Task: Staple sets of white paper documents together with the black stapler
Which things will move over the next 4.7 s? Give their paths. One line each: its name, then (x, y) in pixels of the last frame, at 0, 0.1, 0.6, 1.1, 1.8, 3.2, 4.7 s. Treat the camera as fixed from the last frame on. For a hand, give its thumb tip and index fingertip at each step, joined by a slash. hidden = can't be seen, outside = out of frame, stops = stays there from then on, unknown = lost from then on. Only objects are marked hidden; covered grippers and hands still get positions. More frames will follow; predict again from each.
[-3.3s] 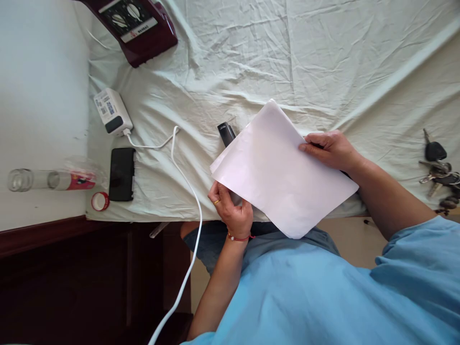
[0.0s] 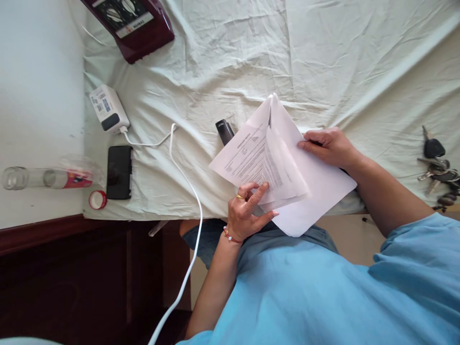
stack of white paper documents: (283, 166) (283, 166) (283, 166) (285, 171) (290, 176) (295, 176) (296, 177)
left hand: (278, 214)/(268, 184) (278, 214)/(264, 182) (237, 186)/(221, 182) (218, 175)/(217, 174) (229, 172)/(232, 174) (233, 164)/(232, 160) (229, 161)/(221, 158)
right hand: (294, 146)/(317, 150) (295, 146)/(318, 150) (296, 145)/(319, 150) (297, 149)/(319, 153) (297, 146)/(319, 150) (301, 140)/(308, 148) (304, 140)/(302, 132)

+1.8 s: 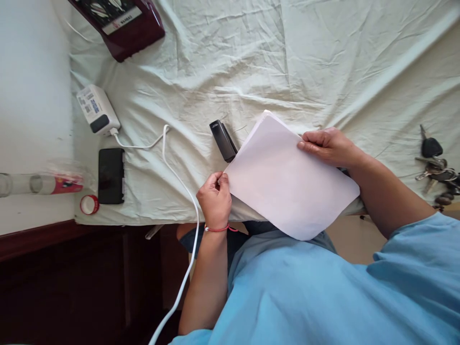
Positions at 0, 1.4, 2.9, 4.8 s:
stack of white paper documents: (287, 177) (292, 178) (293, 178) (264, 160)
left hand: (225, 174)/(228, 176) (229, 166)/(228, 161) (225, 163)/(216, 159) unknown
right hand: (293, 147)/(316, 151) (298, 141)/(305, 148) (301, 140)/(299, 132) (282, 138)/(290, 145)

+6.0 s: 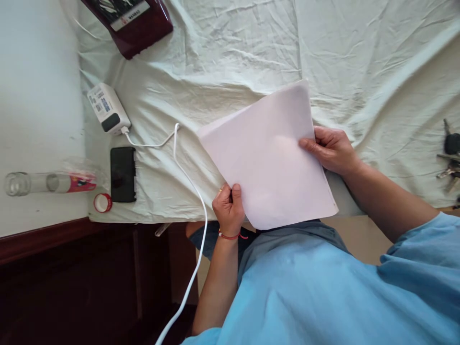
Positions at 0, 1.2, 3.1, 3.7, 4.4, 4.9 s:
stack of white paper documents: (273, 157) (277, 154) (288, 158) (291, 158) (291, 162) (281, 160)
left hand: (236, 185)/(235, 202) (259, 196)/(241, 174) (262, 202)/(265, 185) (269, 201)/(251, 175) (272, 203)/(235, 184) (269, 198)/(244, 185)

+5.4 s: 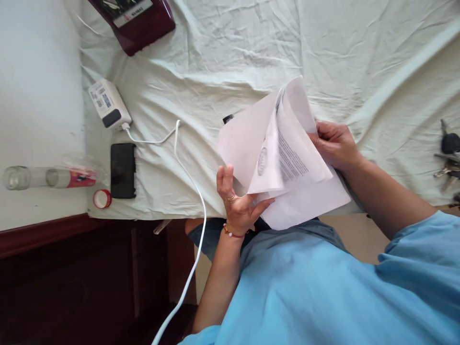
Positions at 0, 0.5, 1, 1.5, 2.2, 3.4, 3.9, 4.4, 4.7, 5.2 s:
stack of white paper documents: (282, 157) (282, 158) (280, 157) (280, 158) (280, 159) (283, 167) (286, 177) stops
left hand: (271, 200)/(263, 182) (266, 192)/(250, 173) (270, 195)/(227, 164) (270, 195)/(227, 163) (274, 206)/(225, 168) (230, 176)/(218, 166) (223, 169)/(221, 159) (226, 171)/(220, 162) (230, 172)/(222, 164) (224, 173)/(220, 175)
right hand: (299, 137)/(313, 144) (297, 138)/(317, 145) (296, 139)/(318, 146) (297, 139)/(316, 146) (296, 139)/(315, 146) (300, 146)/(302, 147) (294, 148)/(310, 154) stops

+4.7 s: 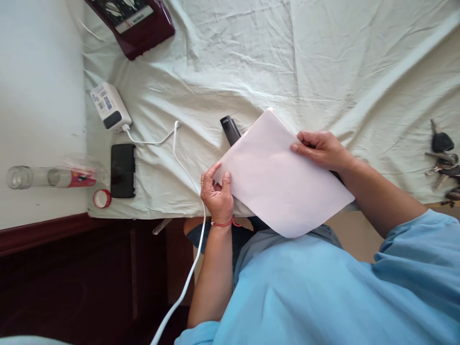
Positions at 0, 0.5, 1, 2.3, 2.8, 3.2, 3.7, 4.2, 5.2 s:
stack of white paper documents: (282, 174) (281, 176) (279, 176) (284, 177) (287, 178) (290, 183) (294, 184) (301, 183) (301, 181)
left hand: (227, 171)/(219, 164) (221, 172)/(217, 174) (219, 171)/(215, 173) (218, 168)/(220, 161) (220, 169)/(222, 165) (228, 168)/(231, 163) (228, 163)/(225, 162) (232, 158)/(228, 156) (229, 168)/(235, 146)
right hand: (289, 148)/(305, 153) (287, 149)/(304, 153) (287, 150)/(308, 155) (290, 146)/(308, 152) (288, 147)/(306, 152) (291, 141)/(308, 150) (298, 140)/(312, 148) (301, 136)/(317, 146) (309, 138)/(318, 145)

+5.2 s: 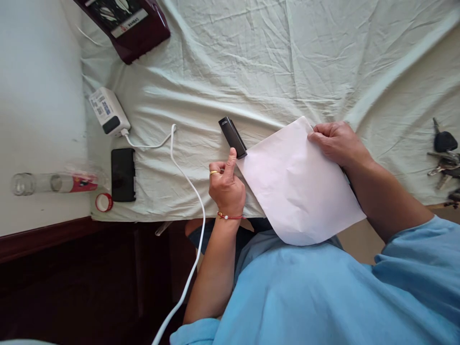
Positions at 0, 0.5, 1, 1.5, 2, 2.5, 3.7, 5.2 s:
stack of white paper documents: (300, 183) (299, 184) (296, 186) (298, 184) (303, 177) (308, 166) (292, 175) (302, 161)
left hand: (228, 171)/(234, 149) (229, 185)/(222, 168) (230, 188)/(226, 174) (228, 188)/(226, 174) (228, 188)/(225, 175) (229, 186)/(224, 178) (251, 199)/(247, 209) (269, 184)/(265, 196)
right hand: (308, 140)/(316, 147) (302, 137)/(319, 147) (302, 137)/(310, 145) (304, 134)/(314, 143) (306, 130)/(322, 141) (319, 118)/(322, 128) (317, 114)/(327, 134) (315, 120)/(314, 129)

